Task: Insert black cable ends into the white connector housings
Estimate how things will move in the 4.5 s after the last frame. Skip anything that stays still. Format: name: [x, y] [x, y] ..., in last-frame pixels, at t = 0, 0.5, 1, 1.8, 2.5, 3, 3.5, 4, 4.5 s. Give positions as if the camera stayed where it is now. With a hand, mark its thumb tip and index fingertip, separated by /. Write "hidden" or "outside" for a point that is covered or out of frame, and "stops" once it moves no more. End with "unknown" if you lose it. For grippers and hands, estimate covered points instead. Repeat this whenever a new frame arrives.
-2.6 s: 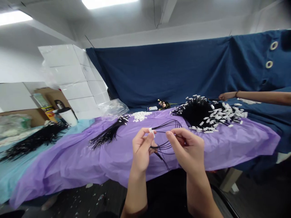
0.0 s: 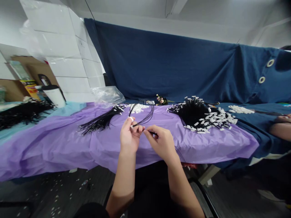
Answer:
black cable bundle with white connectors: [143, 116] [146, 120] [150, 122] [152, 121] [145, 121] [152, 123] [160, 135] [160, 137] [161, 137]
left hand: [132, 117]/[134, 119] [130, 109]/[132, 114] [134, 108]/[137, 113] [133, 108]/[136, 112] [126, 109]/[129, 114] [139, 113]/[139, 117] [145, 120]/[150, 126] [148, 123]/[151, 130] [151, 123]/[154, 131]
right hand: [146, 131]/[145, 131] [142, 141]/[142, 141] [144, 137]/[143, 138] [145, 138]/[143, 136] [179, 132]/[174, 129] [208, 141]/[205, 129] [165, 136]/[165, 134] stops

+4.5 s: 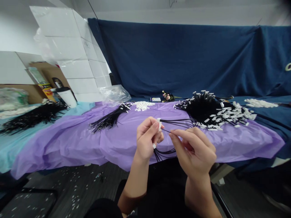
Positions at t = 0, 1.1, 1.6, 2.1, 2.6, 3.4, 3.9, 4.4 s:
black cable bundle with white connectors: [168, 136] [160, 125] [154, 120] [155, 119] [155, 121] [166, 126] [168, 128] [171, 130]
left hand: [157, 121]/[161, 129] [145, 112]/[147, 117] [139, 111]/[141, 117] [143, 112]/[145, 117] [142, 112]/[142, 118] [150, 118]/[151, 122] [151, 122]/[152, 124] [158, 127]/[156, 128]
right hand: [173, 135]/[172, 133] [177, 130]/[180, 123] [155, 140]/[151, 140] [156, 137]/[155, 139] [184, 122]/[180, 121] [175, 131]/[175, 137] [175, 131]/[174, 138] [179, 130]/[178, 139]

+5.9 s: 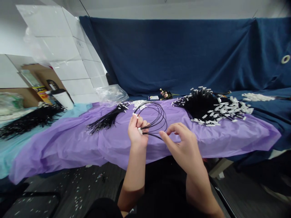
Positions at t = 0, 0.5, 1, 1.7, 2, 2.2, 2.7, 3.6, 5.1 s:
black cable bundle with white connectors: [151, 119] [151, 117] [148, 119] [148, 120] [145, 120] [145, 120] [156, 123] [162, 128] [162, 134]
left hand: [135, 114]/[138, 118] [132, 115]/[136, 117] [132, 113]/[136, 117] [144, 117]/[145, 120] [142, 117]/[142, 121] [142, 117]/[142, 119] [142, 113]/[143, 119] [150, 116]/[151, 122] [155, 119]/[156, 125]
right hand: [162, 133]/[168, 136] [155, 132]/[155, 136] [151, 136]/[152, 140] [152, 132]/[157, 139] [172, 136]/[170, 137] [195, 130]/[191, 133] [197, 146]/[188, 146] [172, 128]/[172, 131] [163, 128]/[161, 128]

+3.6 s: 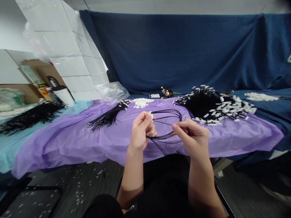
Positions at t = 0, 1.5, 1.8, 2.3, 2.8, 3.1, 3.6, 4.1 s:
black cable bundle with white connectors: [164, 126] [164, 132] [160, 123] [151, 119] [148, 117] [151, 118] [157, 121] [161, 123]
left hand: [151, 114]/[152, 120] [156, 117]/[157, 123] [148, 112]/[147, 119] [138, 110]/[138, 118] [137, 111]/[137, 116] [139, 111]/[139, 119] [143, 111]/[143, 119] [146, 113]/[146, 119]
right hand: [174, 127]/[173, 130] [164, 127]/[162, 126] [176, 124]/[178, 120] [155, 141]/[153, 139] [155, 133]/[155, 134] [162, 125]/[158, 122] [191, 117]/[188, 110] [173, 125]/[172, 129]

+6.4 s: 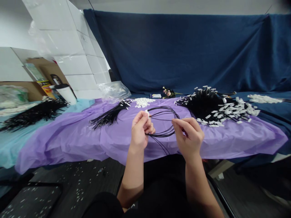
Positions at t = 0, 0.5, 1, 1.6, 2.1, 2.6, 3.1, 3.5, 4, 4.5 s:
black cable bundle with white connectors: [162, 124] [162, 124] [162, 124] [162, 124] [163, 125] [164, 126] [165, 127] [166, 128] [165, 128] [168, 131]
left hand: [148, 113]/[147, 120] [147, 113]/[146, 121] [147, 113]/[144, 121] [148, 112]/[145, 121] [151, 114]/[148, 120] [153, 114]/[151, 120] [155, 116]/[152, 120] [157, 117]/[153, 122] [156, 118]/[152, 122] [162, 120]/[158, 125]

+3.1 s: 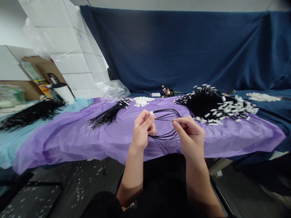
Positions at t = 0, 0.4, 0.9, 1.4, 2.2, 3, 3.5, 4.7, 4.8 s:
black cable bundle with white connectors: [164, 126] [165, 127] [164, 127] [167, 130] [159, 121] [150, 115] [149, 115] [156, 119] [159, 121]
left hand: [154, 115]/[151, 119] [155, 116]/[152, 121] [155, 117]/[151, 121] [161, 119]/[157, 124] [145, 110]/[144, 117] [138, 112]/[141, 114] [139, 113]/[142, 115] [143, 110]/[142, 118] [149, 112]/[146, 119]
right hand: [174, 124]/[173, 122] [176, 122]/[174, 120] [173, 125]/[172, 123] [171, 123]/[170, 125] [181, 121]/[184, 120] [162, 154]/[159, 154] [164, 151]/[158, 151] [204, 129]/[210, 122] [181, 130]/[183, 127]

